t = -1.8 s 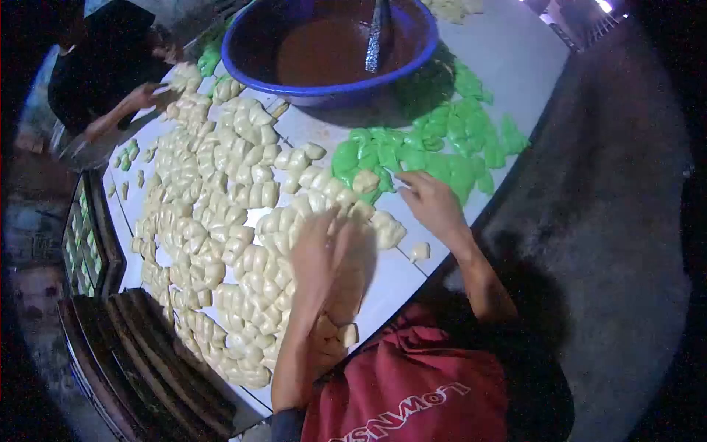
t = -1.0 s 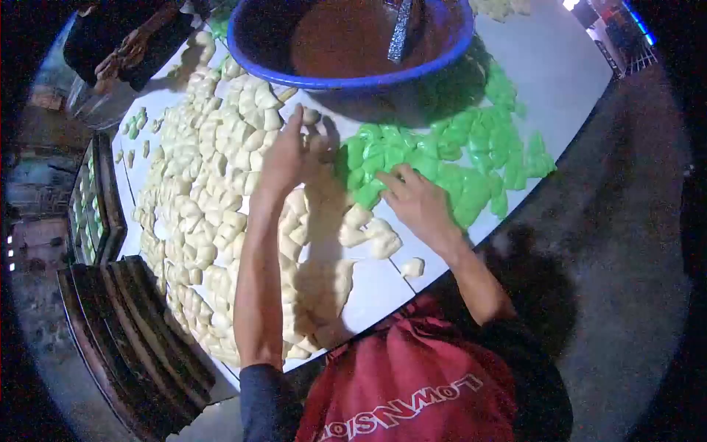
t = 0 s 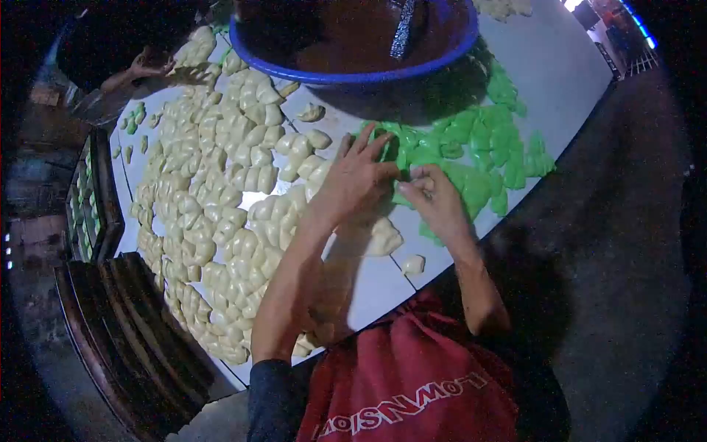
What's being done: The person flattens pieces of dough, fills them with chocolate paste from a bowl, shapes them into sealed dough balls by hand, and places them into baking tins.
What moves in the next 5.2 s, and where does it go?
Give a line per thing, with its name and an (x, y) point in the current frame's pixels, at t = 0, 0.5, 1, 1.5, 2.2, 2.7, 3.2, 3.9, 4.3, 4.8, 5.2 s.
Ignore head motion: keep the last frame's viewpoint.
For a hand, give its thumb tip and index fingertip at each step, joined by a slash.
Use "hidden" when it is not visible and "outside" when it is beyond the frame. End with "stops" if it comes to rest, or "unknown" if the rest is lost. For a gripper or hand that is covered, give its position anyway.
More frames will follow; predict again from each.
green dough piece: (404, 192) (405, 193) (417, 191) (433, 218) (408, 187) (372, 131) (349, 72) (256, 193) (213, 286) (193, 322) (189, 338)
left hand: (381, 187)/(394, 172) (382, 188)/(393, 164) (389, 185)/(405, 165) (395, 200)/(407, 189) (395, 199)/(375, 146) (419, 148)/(389, 111) (357, 178)/(356, 165) (228, 214)/(255, 192) (197, 291)/(214, 273) (195, 334)/(193, 314) (181, 338)/(184, 325)
right hand: (404, 188)/(412, 181) (420, 192)/(415, 189) (414, 195)/(418, 176) (444, 223)/(435, 213) (412, 185)/(417, 169) (381, 94)/(370, 94) (350, 79)/(353, 77) (253, 171)/(245, 167) (215, 307)/(199, 279) (208, 332)/(191, 315) (193, 344)/(187, 333)

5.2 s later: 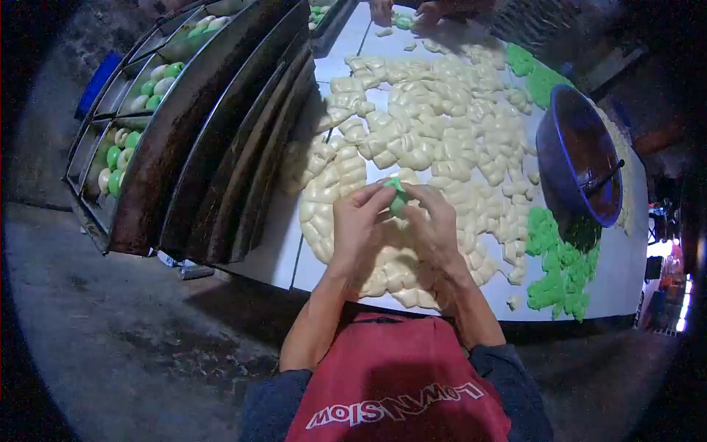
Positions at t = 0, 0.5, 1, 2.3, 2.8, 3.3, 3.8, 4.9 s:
green dough piece: (395, 197) (387, 214) (394, 213) outside hidden hidden hidden hidden
cream dough piece: hidden hidden hidden hidden hidden hidden (497, 269) (506, 284)
left hand: (391, 188)/(395, 183) (381, 192)/(387, 196) (393, 215)/(397, 197) (337, 187)/(342, 174) (333, 211)/(338, 205) (318, 240)/(323, 236) (482, 260)/(487, 239) (490, 285)/(505, 254)
right hand: (401, 206)/(403, 192) (392, 229)/(389, 209) (401, 207)/(405, 192) outside (222, 12)/(232, 8) (506, 151)/(504, 141) (502, 274)/(513, 262) (507, 286)/(506, 274)

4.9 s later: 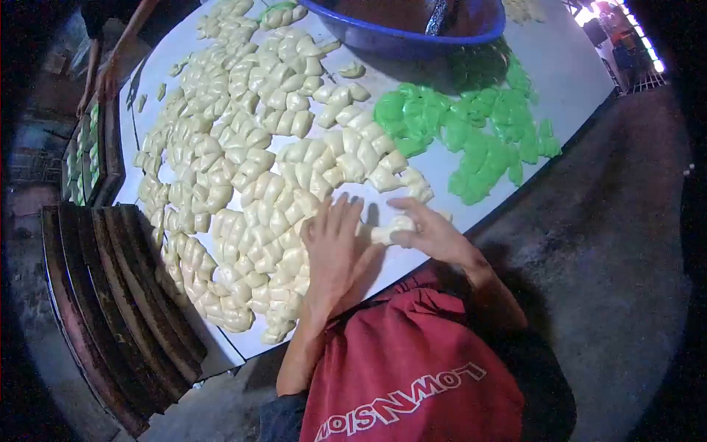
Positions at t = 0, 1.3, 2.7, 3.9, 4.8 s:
cream dough piece: (394, 230) (415, 196) (384, 29) (202, 272) (171, 286)
left hand: (375, 246)/(360, 204) (420, 219)/(400, 183) (381, 146)/(377, 136) (177, 259)/(191, 247) (167, 283)/(169, 271)
right hand: (395, 234)/(391, 214) (423, 198)/(412, 179) (381, 34)/(383, 37) (206, 270)/(199, 257) (156, 271)/(169, 268)

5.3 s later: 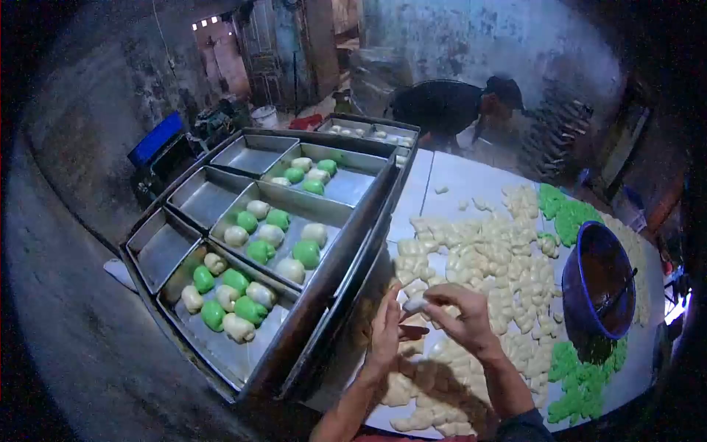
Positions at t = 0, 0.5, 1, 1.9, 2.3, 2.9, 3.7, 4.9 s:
cream dough piece: (415, 303) (335, 194) hidden hidden hidden hidden hidden hidden
cream dough piece: hidden hidden (567, 390) (562, 400) (564, 403) (584, 397) (606, 352) (586, 330)
left hand: (396, 301)/(402, 287) (407, 350)/(410, 339) (421, 369)/(420, 358) (548, 397)/(564, 387) (553, 399)/(573, 386) (553, 413)/(567, 394) (608, 361)/(605, 332) (574, 332)/(576, 338)
right hand: (428, 307)/(430, 294) (348, 192)/(350, 190) (451, 286)/(457, 279) (560, 399)/(555, 397) (562, 401)/(561, 397) (588, 400)/(587, 391) (610, 349)/(606, 347) (590, 316)/(586, 315)

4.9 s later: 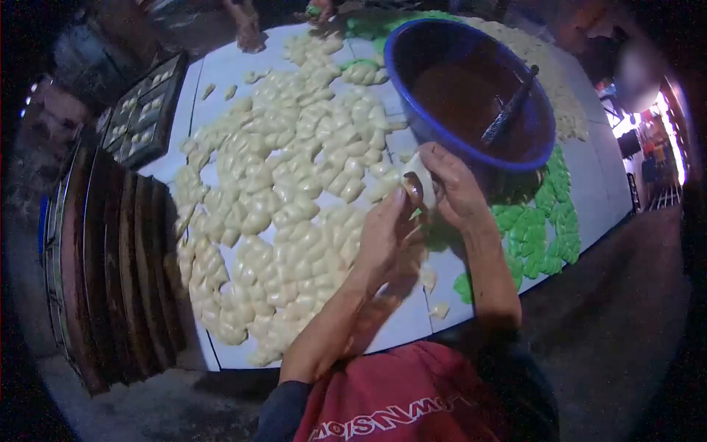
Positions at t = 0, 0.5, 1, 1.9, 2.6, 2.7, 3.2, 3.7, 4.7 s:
cream dough piece: (418, 182) (282, 267) (232, 301) (224, 298) (51, 239) (29, 219) (68, 195) hidden hidden
left hand: (396, 191)/(417, 195) (286, 260)/(289, 244) (235, 277)/(244, 266) (224, 296)/(232, 286) (141, 290)/(145, 263) (161, 301)/(167, 274) (185, 314)/(191, 293) (287, 319)/(290, 295) (487, 286)/(499, 286)
right hand: (426, 153)/(418, 153) (296, 272)/(289, 250) (247, 313)/(237, 292) (223, 282)/(233, 281) (61, 229)/(62, 211) (35, 206)/(38, 183) (62, 185)/(65, 173) (410, 315)/(413, 309) (485, 304)/(496, 304)

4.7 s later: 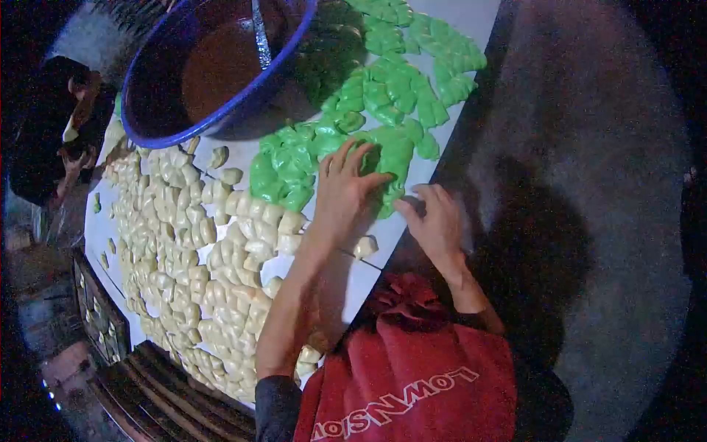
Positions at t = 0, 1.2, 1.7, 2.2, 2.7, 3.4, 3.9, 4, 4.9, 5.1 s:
green dough piece: (390, 201) (407, 224) (408, 226) (412, 221) (427, 209) (412, 194) (363, 171) (343, 162) (234, 108) (201, 97)
left hand: (377, 191)/(390, 179) (378, 210)/(389, 198) (389, 215)/(391, 205) (389, 214)/(395, 203) (408, 225)/(414, 199) (392, 229)/(382, 180) (342, 190)/(282, 151) (349, 176)/(274, 131) (254, 215)/(254, 201) (243, 213)/(244, 196)
right hand: (400, 204)/(416, 191) (419, 223)/(419, 223) (398, 215)/(403, 210) (411, 219)/(414, 207) (416, 223)/(419, 204) (434, 202)/(406, 174) (357, 186)/(362, 164) (333, 183)/(336, 158) (230, 112)/(228, 109) (171, 97)/(180, 101)

